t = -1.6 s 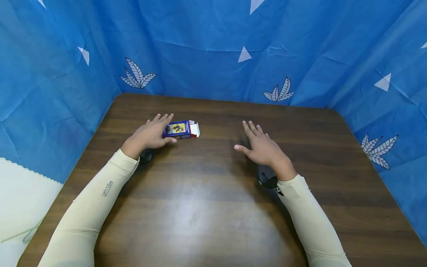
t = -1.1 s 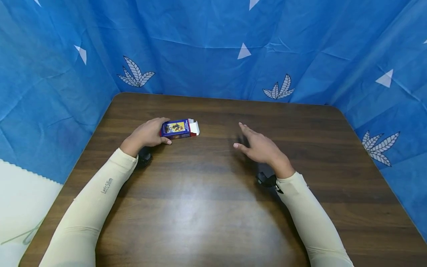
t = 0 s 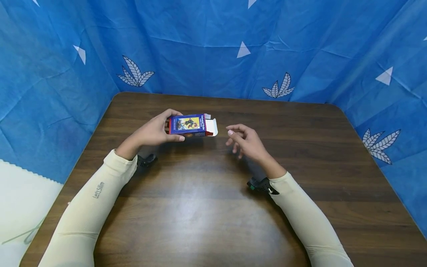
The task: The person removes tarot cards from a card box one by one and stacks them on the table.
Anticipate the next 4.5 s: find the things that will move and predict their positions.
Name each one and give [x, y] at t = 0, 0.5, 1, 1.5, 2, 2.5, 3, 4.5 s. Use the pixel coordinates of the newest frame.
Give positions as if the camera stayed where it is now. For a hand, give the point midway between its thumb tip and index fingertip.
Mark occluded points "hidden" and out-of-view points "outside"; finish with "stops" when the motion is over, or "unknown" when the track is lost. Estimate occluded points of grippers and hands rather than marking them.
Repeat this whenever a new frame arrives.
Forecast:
tarot card with man and green bush: hidden hidden hidden [216, 125] [217, 123] [231, 114] [254, 126] [250, 143]
left hand: [180, 126] [185, 124] [187, 125] [188, 124] [186, 122] [182, 118] stops
right hand: [228, 130] [227, 121] [216, 133] [219, 134] [222, 132] [246, 117] [264, 115] [232, 113]

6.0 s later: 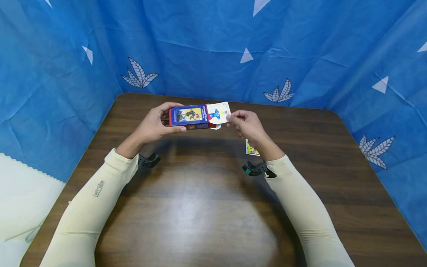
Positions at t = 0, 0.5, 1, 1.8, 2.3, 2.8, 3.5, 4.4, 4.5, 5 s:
white tarot card with blue and red figure: [216, 113] [243, 119] [255, 139] [253, 141] [254, 144] [254, 144] [254, 144] [254, 144] [254, 144] hidden
tarot card with red enthroned figure: hidden hidden hidden hidden hidden hidden [214, 120] [245, 125] [250, 130] [254, 140]
right hand: [227, 118] [255, 110] [262, 127] [258, 129] [219, 116] [210, 127] [220, 120] [256, 110] [258, 114] [260, 128]

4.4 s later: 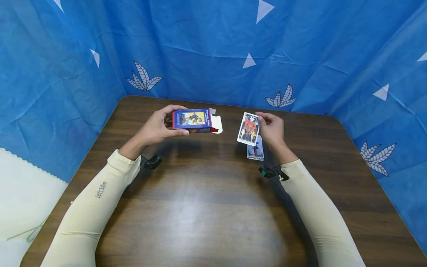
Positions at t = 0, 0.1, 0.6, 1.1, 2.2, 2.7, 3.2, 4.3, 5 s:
tarot card with red enthroned figure: [249, 129] [253, 134] [256, 144] [254, 146] [255, 147] [255, 147] [255, 147] hidden hidden
tarot card with gray and blue artwork: hidden hidden hidden hidden hidden [225, 122] [238, 125] [257, 146] [259, 148]
right hand: [259, 115] [261, 118] [262, 132] [260, 135] [213, 129] [231, 124] [247, 113] [260, 134] [251, 127]

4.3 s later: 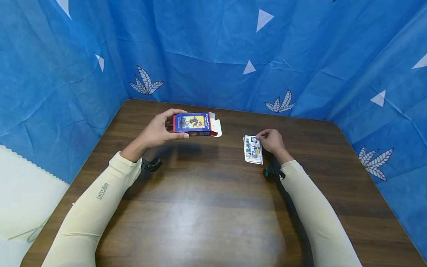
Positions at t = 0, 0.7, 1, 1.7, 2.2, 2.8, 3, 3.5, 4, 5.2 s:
tarot card with red figure and yellow and blue accents: hidden hidden hidden [214, 124] [219, 121] [246, 129] [254, 138] [254, 147] [254, 150] [253, 152]
right hand: [259, 137] [250, 131] [225, 126] [215, 131] [231, 125] [258, 120] [261, 125] [259, 135] [259, 136] [216, 128]

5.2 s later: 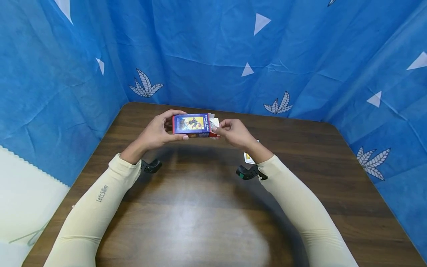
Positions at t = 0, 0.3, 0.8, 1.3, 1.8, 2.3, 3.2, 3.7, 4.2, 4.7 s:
tarot card with purple and orange artwork: [214, 125] [220, 127] [242, 121] [255, 142] [253, 148] stops
white tarot card with small seated figure: hidden hidden hidden hidden hidden hidden hidden [217, 122] [224, 121] [247, 123]
right hand: [215, 131] [224, 129] [254, 113] [261, 131] [258, 138] [255, 138] [213, 134] [221, 132] [240, 120] [260, 117]

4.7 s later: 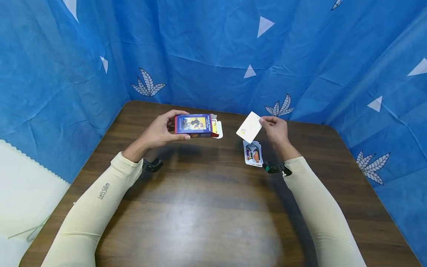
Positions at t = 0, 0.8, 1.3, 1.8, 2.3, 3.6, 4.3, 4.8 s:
white tarot card with small seated figure: [250, 128] [252, 147] [254, 151] [254, 151] [254, 151] hidden hidden hidden
yellow tarot card with red-robed magician: [215, 128] [214, 127] [215, 127] [215, 127] [217, 125] [251, 142] [251, 149] [251, 149]
right hand: [262, 119] [258, 139] [252, 132] [220, 129] [219, 130] [258, 130] [257, 140] [256, 135]

